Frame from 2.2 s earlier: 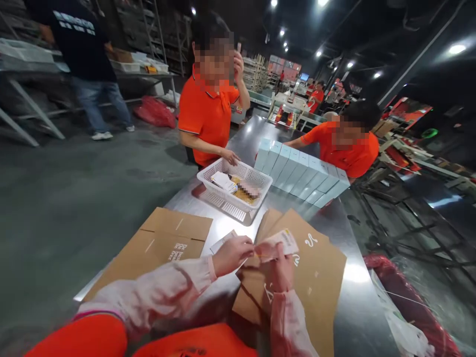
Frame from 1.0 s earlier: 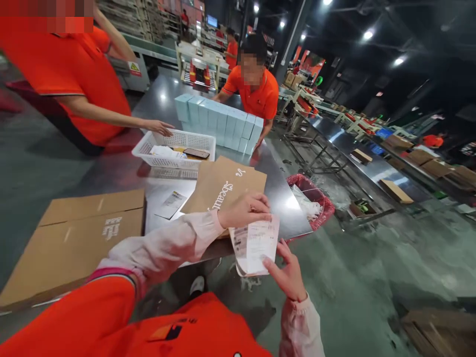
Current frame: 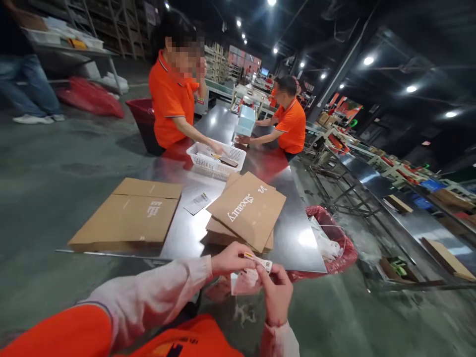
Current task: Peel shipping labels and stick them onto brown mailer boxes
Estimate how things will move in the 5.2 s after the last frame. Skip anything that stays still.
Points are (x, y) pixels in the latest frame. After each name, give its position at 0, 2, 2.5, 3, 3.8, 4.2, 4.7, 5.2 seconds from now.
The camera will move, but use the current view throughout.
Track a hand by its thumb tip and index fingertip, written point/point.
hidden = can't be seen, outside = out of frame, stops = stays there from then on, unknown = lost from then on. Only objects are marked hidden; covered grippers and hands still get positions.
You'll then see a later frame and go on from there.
strip of shipping labels: (249, 273) (242, 201) hidden hidden (253, 250) (240, 266) (225, 209) (272, 217)
flat brown box with beauty logo: (248, 208) (275, 200) (292, 217) (298, 221) (298, 221) (298, 221) (298, 221) hidden
left hand: (258, 269)/(258, 267) (246, 197)/(241, 202) unknown
right hand: (261, 266)/(265, 263) (294, 204)/(298, 196) (319, 217)/(321, 208) (293, 218)/(288, 215) (252, 219)/(251, 221) (235, 215)/(234, 202) (261, 227)/(265, 220) unknown

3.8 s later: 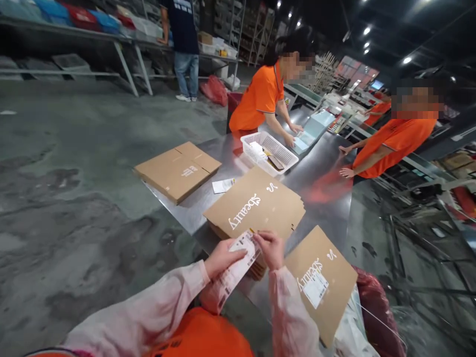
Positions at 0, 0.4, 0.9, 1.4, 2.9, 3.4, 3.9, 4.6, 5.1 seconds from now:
strip of shipping labels: (232, 268) (212, 273) (238, 205) (278, 249) (204, 250) (247, 217) (273, 263) (220, 268) (229, 262)
flat brown box with beauty logo: (254, 206) (254, 206) (256, 215) hidden (316, 279) (316, 279) hidden hidden hidden
flat brown box with beauty logo: hidden hidden hidden (254, 212) (254, 212) (274, 220) (334, 162) stops
left hand: (250, 249)/(246, 250) (209, 274)/(211, 278) (238, 203)/(233, 203) (280, 245)/(276, 240) (193, 232)/(196, 241) (244, 205)/(242, 209) (258, 248)/(268, 251) (228, 258)/(231, 240) (238, 241)/(229, 250)
right hand: (253, 231)/(253, 233) (244, 217)/(252, 204) (265, 248)/(275, 244) unknown

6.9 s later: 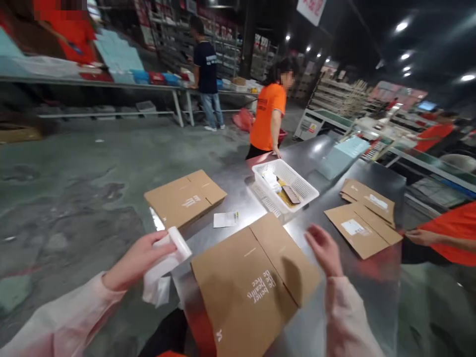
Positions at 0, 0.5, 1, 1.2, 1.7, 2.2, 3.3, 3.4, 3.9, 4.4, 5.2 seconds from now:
strip of shipping labels: hidden (211, 197) (212, 226) (214, 224) stops
strip of shipping labels: (226, 219) (240, 213) (253, 207) (259, 205) (265, 215) (268, 239) outside outside outside outside (154, 312)
right hand: (281, 238)/(285, 223) (219, 200)/(223, 197) (240, 211)/(241, 211) (263, 204)/(263, 203) (274, 206)/(275, 212) (276, 232)/(278, 241) outside outside outside outside (132, 343)/(156, 324)

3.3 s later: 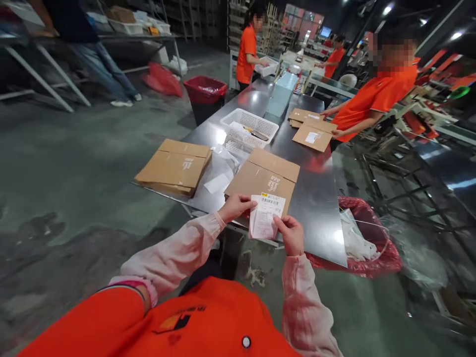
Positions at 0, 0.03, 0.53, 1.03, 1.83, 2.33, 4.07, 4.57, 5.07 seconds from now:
strip of shipping labels: (266, 216) (266, 218) (259, 225) (245, 218) (236, 202) (237, 205) (246, 175) (278, 204) (265, 221)
flat brown box with white slogan: (266, 183) (266, 183) (266, 183) (266, 183) (266, 183) (266, 183) (271, 187) (322, 222) (327, 215)
left hand: (261, 204)/(257, 206) (261, 205)/(256, 208) (250, 221)/(245, 222) unknown
right hand: (275, 217)/(277, 220) (275, 218)/(277, 221) (268, 223)/(273, 227) (252, 216)/(258, 219) (240, 210)/(240, 209) (246, 197)/(247, 199) (283, 203)/(289, 209) (331, 228)/(335, 230) (270, 206)/(268, 206)

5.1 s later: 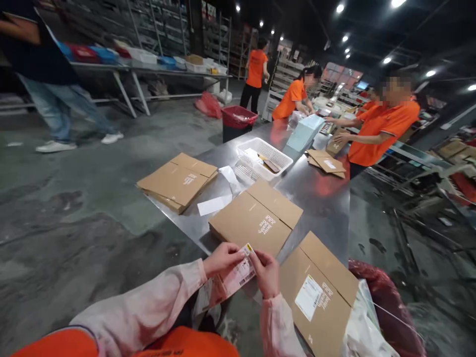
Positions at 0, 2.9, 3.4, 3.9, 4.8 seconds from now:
strip of shipping labels: (234, 275) (213, 272) (232, 226) (230, 239) (225, 271)
flat brown box with white slogan: hidden (256, 223) (259, 229) (306, 267) (314, 291)
left hand: (249, 253)/(242, 258) (214, 263)/(213, 269) (236, 208)/(237, 210) unknown
right hand: (247, 255)/(247, 252) (259, 213)/(268, 209) (259, 252)/(270, 252) (332, 316)/(340, 311) (241, 245)/(242, 247)

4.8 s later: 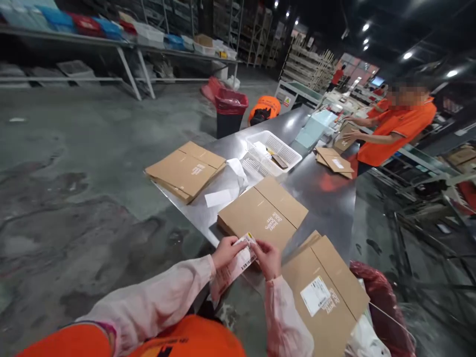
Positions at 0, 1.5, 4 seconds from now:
strip of shipping labels: (234, 265) (253, 256) (225, 214)
flat brown box with white slogan: (263, 216) hidden (318, 293)
left hand: (250, 244)/(243, 250) (270, 240)/(267, 243) (238, 206)/(230, 206)

